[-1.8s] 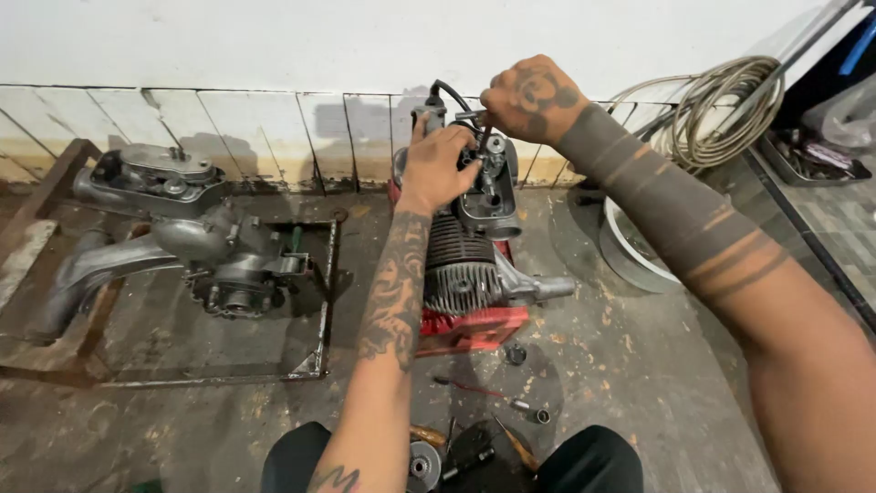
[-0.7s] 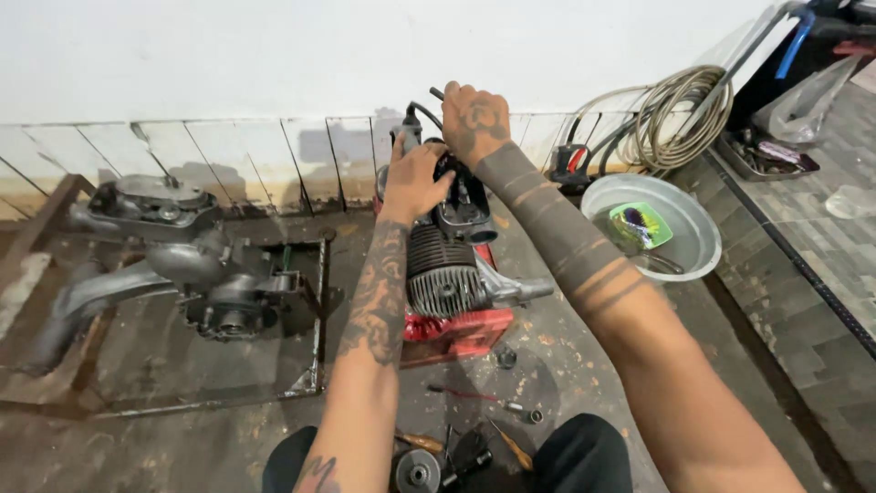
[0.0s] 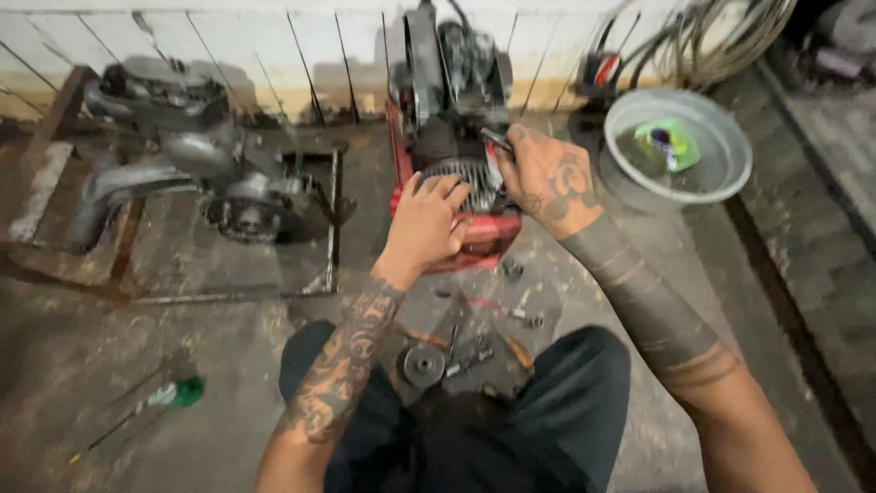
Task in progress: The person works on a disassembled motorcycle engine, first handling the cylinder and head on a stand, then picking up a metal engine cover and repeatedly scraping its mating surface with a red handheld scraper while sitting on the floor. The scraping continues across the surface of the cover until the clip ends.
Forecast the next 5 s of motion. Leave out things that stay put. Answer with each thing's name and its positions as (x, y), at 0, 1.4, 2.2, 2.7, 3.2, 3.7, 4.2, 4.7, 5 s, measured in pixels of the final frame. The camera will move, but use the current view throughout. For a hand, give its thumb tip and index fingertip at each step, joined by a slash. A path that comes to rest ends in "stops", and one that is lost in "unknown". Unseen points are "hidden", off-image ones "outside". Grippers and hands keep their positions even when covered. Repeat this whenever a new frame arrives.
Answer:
T-handle socket wrench: (494, 155) (504, 406) (515, 393) (484, 384) (484, 384) (484, 384) (484, 384) hidden hidden
small metal wrench: hidden (486, 375) (486, 375) (494, 359) (478, 351) (444, 313) (438, 106) (430, 4) (417, 2)
left hand: (468, 225)/(468, 189) (433, 390)/(434, 374) (432, 397)/(433, 381) (432, 394)/(431, 374) (429, 388)/(430, 370) (430, 282)/(433, 263) (417, 124)/(419, 97) (404, 56)/(407, 34) (400, 53)/(401, 30)
right hand: (497, 155)/(515, 148) (530, 366)/(537, 364) (532, 419)/(541, 412) (492, 358)/(500, 351) (474, 365)/(482, 359) (456, 292)/(456, 278) (456, 110)/(454, 91) (446, 33)/(443, 23) (434, 33)/(438, 37)

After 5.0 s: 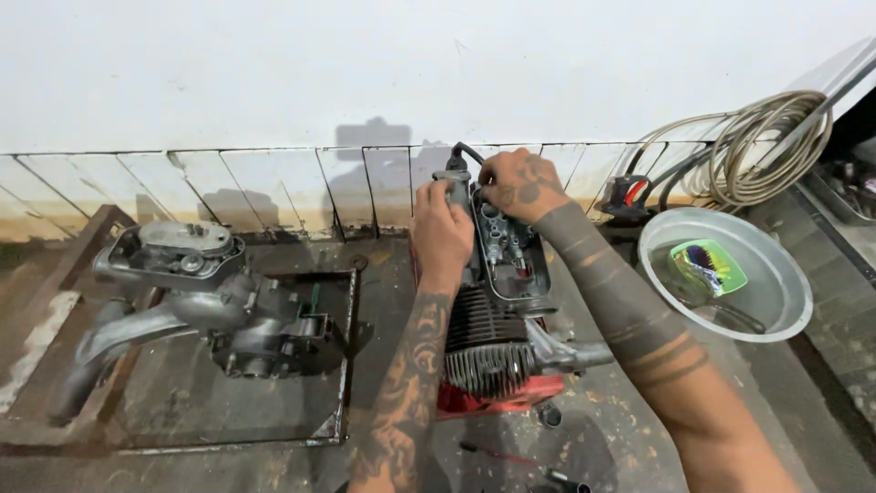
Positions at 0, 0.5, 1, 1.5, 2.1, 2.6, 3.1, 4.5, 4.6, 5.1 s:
small metal wrench: (486, 183) (475, 183) (481, 178) (480, 185) (478, 194) (477, 200) (481, 203) hidden hidden hidden
right hand: (486, 186)/(488, 187) (483, 192)/(480, 191) (480, 191)/(483, 184) (478, 186)/(485, 186) (485, 213)/(485, 208) (484, 222)/(492, 203) (485, 232)/(490, 198) (491, 234)/(500, 201) stops

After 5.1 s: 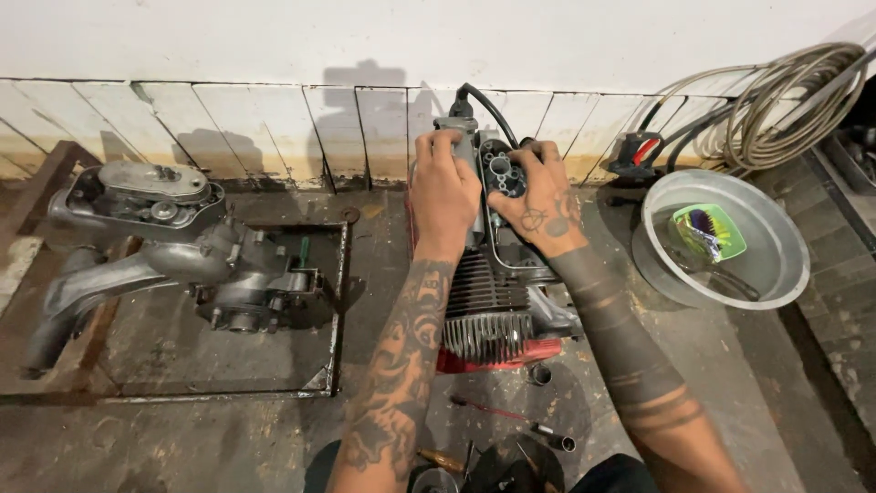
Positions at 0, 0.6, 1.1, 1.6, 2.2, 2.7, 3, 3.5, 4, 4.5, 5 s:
right hand: (492, 193)/(507, 157) (489, 194)/(486, 156) (497, 176)/(492, 156) (491, 188)/(505, 162) (486, 197)/(487, 153) (484, 196)/(498, 159) (490, 206)/(487, 148) (488, 201)/(489, 160) (481, 198)/(483, 155) (481, 198)/(482, 162) (491, 153)/(483, 147)

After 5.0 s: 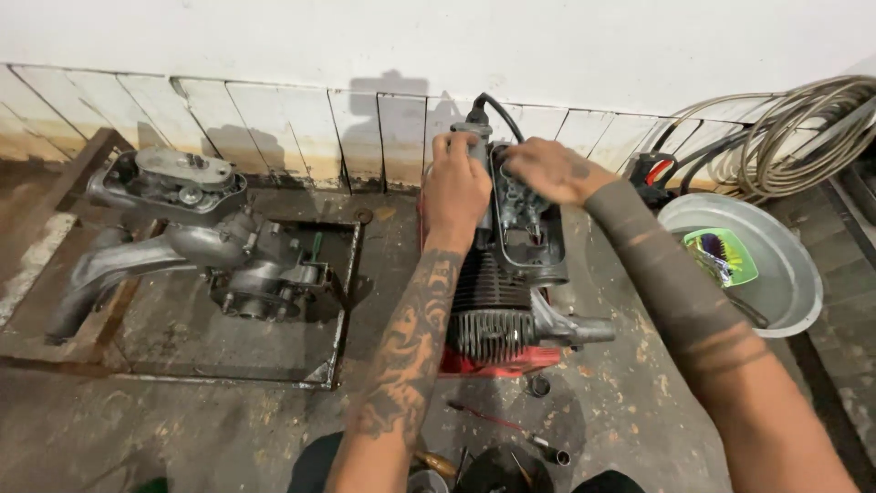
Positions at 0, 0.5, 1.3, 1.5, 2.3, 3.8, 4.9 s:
small metal wrench: hidden (496, 155) (547, 151) (564, 150) outside hidden hidden
left hand: (463, 160)/(476, 143) (465, 161)/(474, 143) (470, 166)/(478, 147) (471, 168)/(476, 151) (471, 422)/(467, 402) (355, 426)/(341, 398) (215, 204)/(146, 147)
right hand: (512, 164)/(505, 158) (500, 168)/(501, 159) (506, 171)/(506, 162) (554, 160)/(549, 141) outside/(607, 490) (437, 432)/(434, 421) (224, 210)/(224, 177)

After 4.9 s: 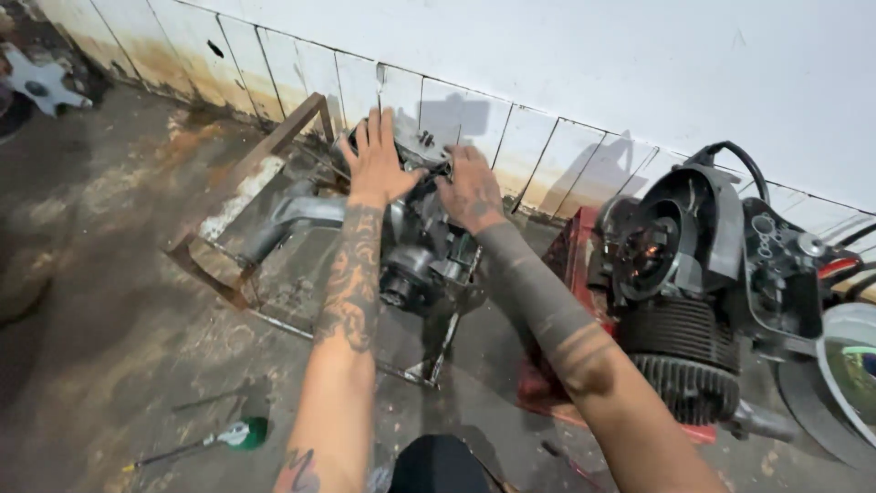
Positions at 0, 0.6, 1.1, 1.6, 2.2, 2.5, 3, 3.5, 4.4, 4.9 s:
oval metal air filter cover: (415, 141) (415, 141) (415, 141) (415, 141) (415, 141) (415, 141) (415, 141) (415, 138) (438, 197) (420, 307)
long metal screw: hidden hidden hidden hidden hidden hidden (425, 106) hidden hidden (430, 137)
left hand: (422, 172)/(387, 110) (427, 179)/(385, 113) (425, 179)/(384, 112) (424, 175)/(393, 118) (429, 177)/(393, 117) (428, 173)/(391, 113) (427, 171)/(390, 110) (427, 177)/(387, 108) (374, 209)/(360, 172) (415, 297)/(407, 287)
right hand: (439, 176)/(447, 146) (420, 156)/(419, 109) (421, 157)/(418, 107) (412, 128)/(429, 134) (417, 139)/(416, 131) (413, 132)/(426, 133) (429, 93)/(426, 87) (427, 160)/(435, 133) (445, 220)/(453, 187) (484, 202)/(460, 198)

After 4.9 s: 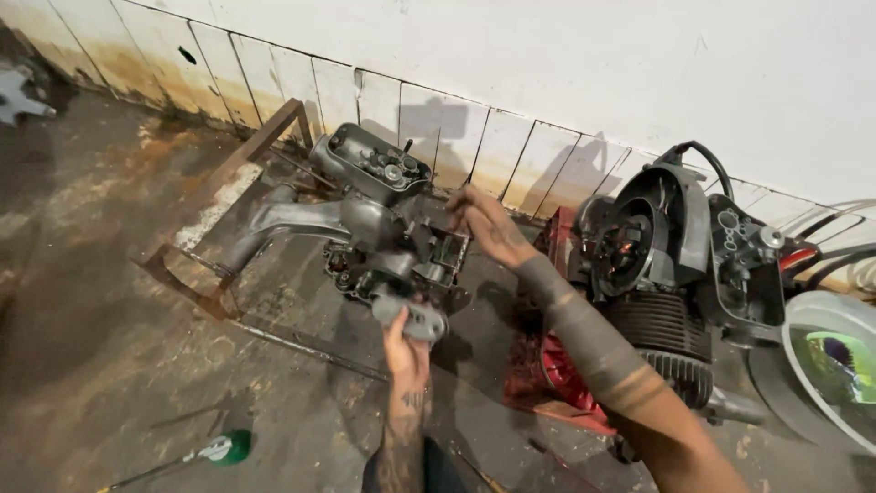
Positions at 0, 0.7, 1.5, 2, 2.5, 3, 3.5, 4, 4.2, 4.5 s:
oval metal air filter cover: (409, 318) (436, 313) (438, 315) (439, 316) (440, 313) (442, 312) (442, 313) (441, 312) (438, 314) (434, 313)
long metal screw: (407, 148) (430, 151) (427, 158) (424, 160) (420, 159) (427, 160) (428, 161) (424, 160) (417, 160) (406, 159)
left hand: (404, 308)/(395, 298) (429, 308)/(412, 301) (432, 310)/(417, 303) (435, 310)/(417, 303) (435, 307)/(421, 303) (438, 306)/(425, 300) (439, 306)/(423, 298) (439, 306)/(422, 298) (434, 308)/(420, 302) (430, 300)/(408, 305)
right hand: (464, 208)/(441, 205) (426, 138)/(426, 135) (426, 147)/(425, 145) (411, 144)/(433, 141) (412, 150)/(428, 145) (423, 150)/(434, 151) (419, 146)/(448, 155) (413, 145)/(429, 143) (421, 150)/(426, 151) (409, 157)/(404, 144)

